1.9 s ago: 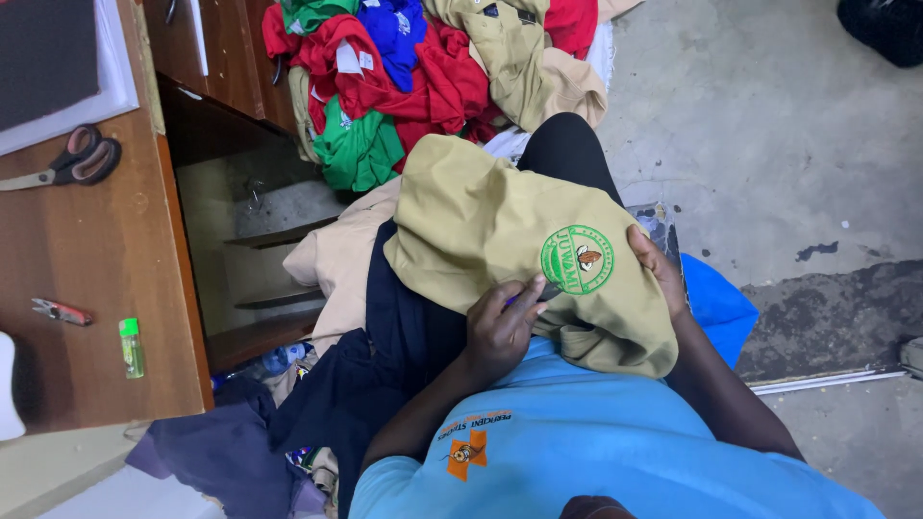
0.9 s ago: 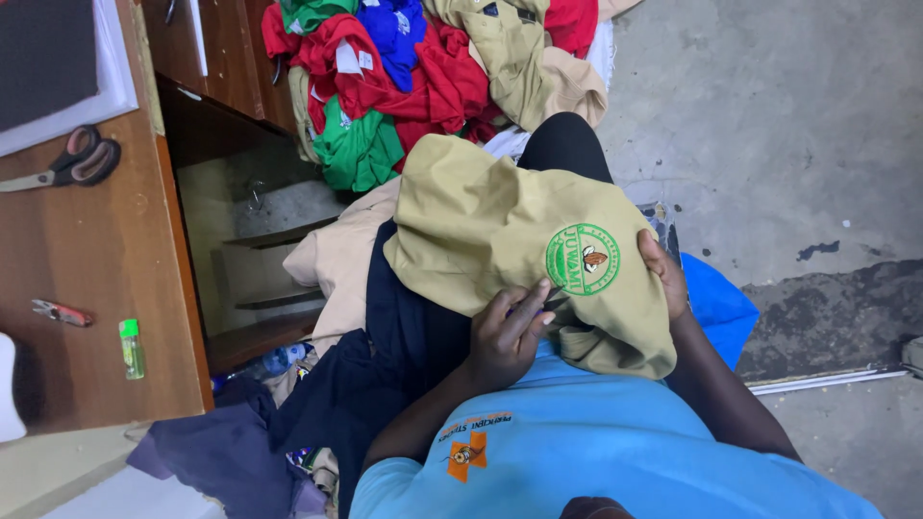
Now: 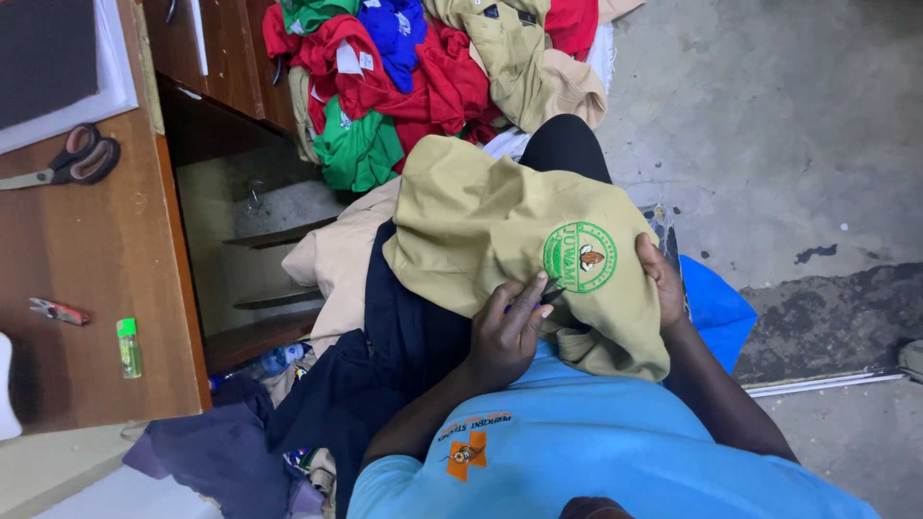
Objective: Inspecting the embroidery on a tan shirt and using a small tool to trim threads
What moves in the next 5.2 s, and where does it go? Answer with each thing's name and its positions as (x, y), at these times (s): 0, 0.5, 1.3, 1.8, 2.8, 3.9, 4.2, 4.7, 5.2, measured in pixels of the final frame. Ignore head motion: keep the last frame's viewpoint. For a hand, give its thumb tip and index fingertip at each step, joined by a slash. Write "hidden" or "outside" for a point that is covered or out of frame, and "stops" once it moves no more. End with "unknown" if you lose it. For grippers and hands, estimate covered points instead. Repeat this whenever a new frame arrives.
tan shirt with green embroidered logo: (526, 242) (529, 241) (529, 244) (528, 239) (513, 241) (507, 246) (522, 251) (518, 244) (520, 240)
purple thread snips: (538, 300) (547, 295) (546, 291) (539, 295) (502, 302) (502, 303) (468, 270) (524, 292) (529, 291)
left hand: (547, 307)/(544, 275) (553, 303)/(550, 277) (550, 301)/(546, 275) (546, 300)/(543, 274) (530, 310)/(532, 314) (531, 286)/(525, 278) (484, 266)/(470, 231) (540, 301)/(538, 269) (542, 301)/(540, 269)
right hand: (645, 233)/(591, 230) (656, 240)/(608, 231) (676, 255)/(638, 236) (656, 269)/(618, 233) (617, 286)/(598, 270) (609, 313)/(581, 288) (614, 299)/(583, 269) (621, 295)/(596, 263) (618, 290)/(599, 261)

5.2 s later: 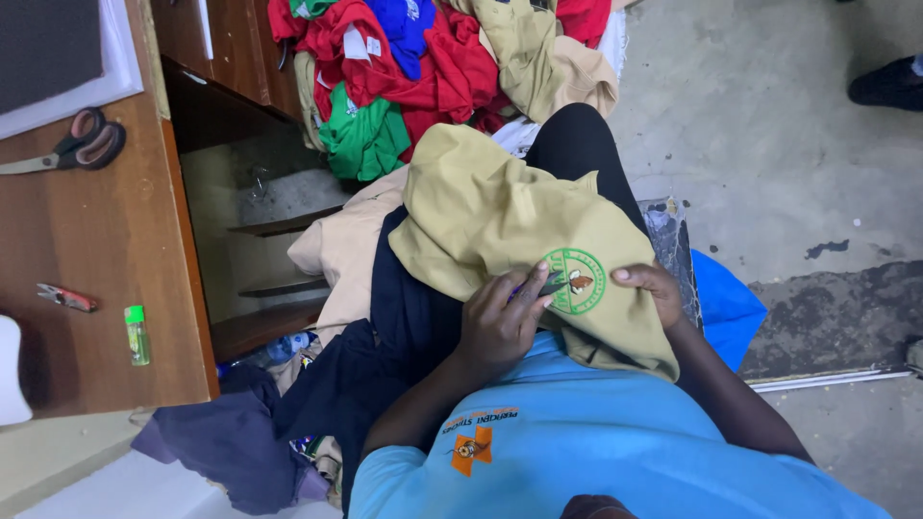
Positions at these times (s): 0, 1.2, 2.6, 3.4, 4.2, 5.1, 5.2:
tan shirt with green embroidered logo: (526, 234) (521, 235) (543, 243) (533, 248) (528, 222) (518, 226) (515, 225)
purple thread snips: (537, 287) (542, 292) (163, 337) (151, 343) stops
green lighter: (137, 334) (137, 334) (137, 334) (79, 333) (527, 244) (542, 269) (541, 269)
left hand: (550, 297)/(549, 265) (558, 301)/(550, 269) (209, 315)/(178, 311) (88, 309)/(64, 299) (527, 240)/(536, 244) (531, 244)/(542, 280) (530, 248)/(541, 283)
right hand: (625, 287)/(607, 256) (625, 281)/(614, 258) (656, 294)/(635, 268) (635, 241)/(643, 214) (627, 205)/(601, 190) (629, 239)/(613, 216) (626, 237)/(609, 215)

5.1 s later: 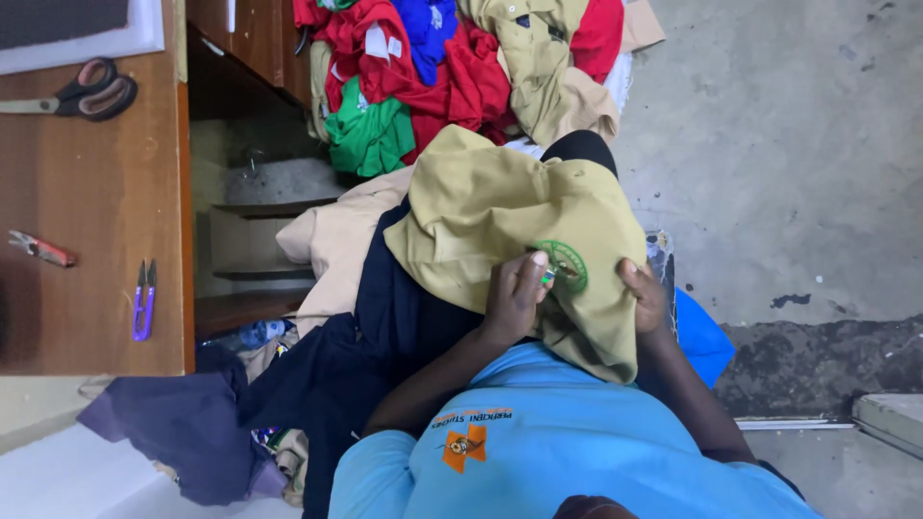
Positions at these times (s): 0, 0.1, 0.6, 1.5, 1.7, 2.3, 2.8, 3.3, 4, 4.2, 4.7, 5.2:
green lighter: (547, 278) (546, 278) (539, 275) (559, 287) (563, 289) (563, 294) (559, 297) (544, 283) (537, 272) (543, 276) (544, 284) (537, 274)
left hand: (539, 252)/(544, 290) (538, 256)/(543, 293) (532, 252)/(539, 291) (555, 265)/(554, 297) (561, 269)/(558, 300) (561, 272)/(558, 304) (556, 272)/(555, 305) (539, 260)/(539, 290) (532, 248)/(533, 282) (538, 254)/(536, 286) (539, 260)/(540, 291) (531, 254)/(536, 284)
right hand: (628, 261)/(614, 238) (626, 259)/(611, 236) (617, 269)/(606, 242) (621, 265)/(612, 239) (620, 265)/(612, 241) (629, 262)/(617, 238) (635, 254)/(610, 233) (639, 250)/(607, 231) (643, 245)/(605, 225) (644, 246)/(606, 226) (649, 243)/(610, 221) (653, 242)/(611, 218)

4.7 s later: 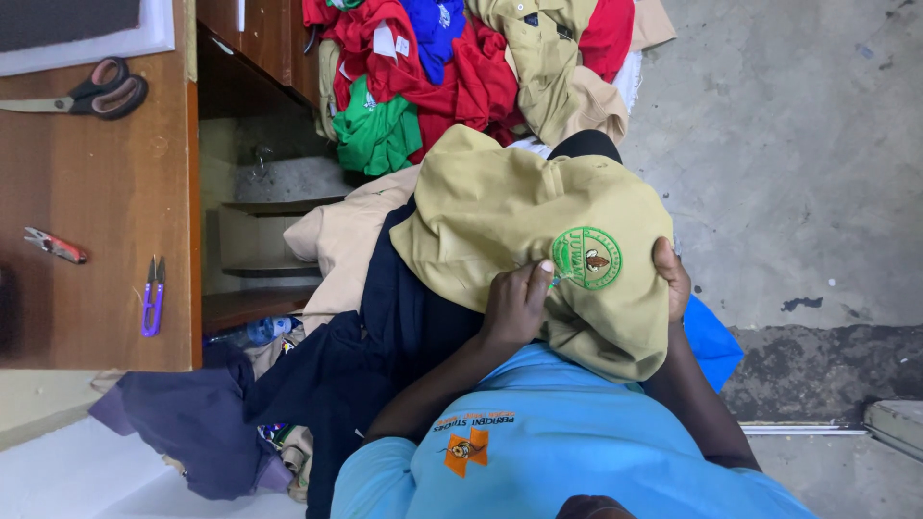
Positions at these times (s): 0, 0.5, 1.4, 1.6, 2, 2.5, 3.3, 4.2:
tan shirt with green embroidered logo: (537, 235) (537, 235) (540, 234) (539, 227) (527, 257) (548, 266) (508, 250) (513, 244)
green lighter: (551, 283) (544, 272) (541, 259) (534, 251) (452, 219) (492, 258) (106, 306) (106, 306)
left hand: (546, 258)/(546, 289) (538, 252)/(542, 282) (535, 237)/(536, 272) (539, 264)/(546, 281) (487, 226)/(472, 216) (492, 269)/(502, 259) (198, 277)/(174, 277) (372, 247)/(324, 244)
right hand: (659, 242)/(619, 219) (663, 242)/(621, 216) (653, 247)/(616, 222) (645, 250)/(612, 230) (599, 267)/(585, 262) (670, 223)/(689, 197) (508, 284)/(498, 248) (506, 282)/(495, 252)

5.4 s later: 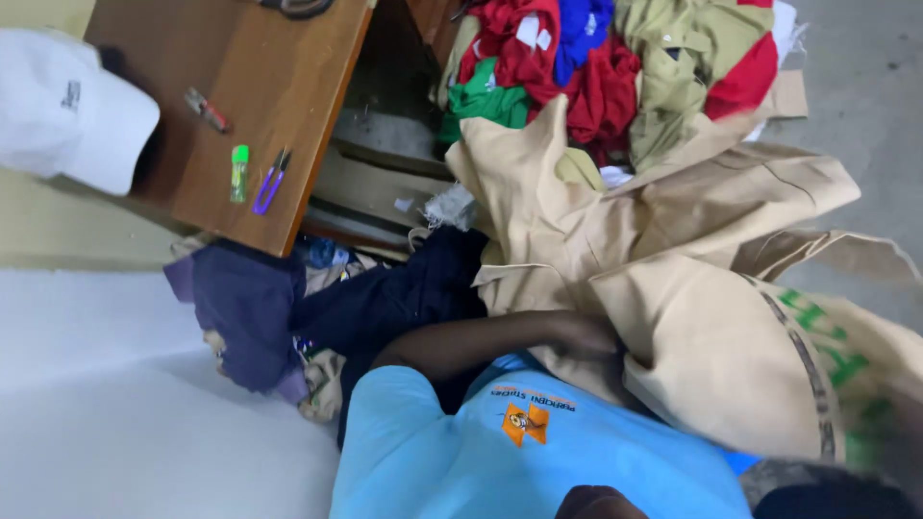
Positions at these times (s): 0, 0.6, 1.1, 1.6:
beige garment with green lettering: (671, 288) (646, 263) (657, 282) (617, 264)
left hand: (635, 349)/(634, 348) (663, 185)/(658, 171) (637, 247)/(637, 252) (413, 187)/(407, 183)

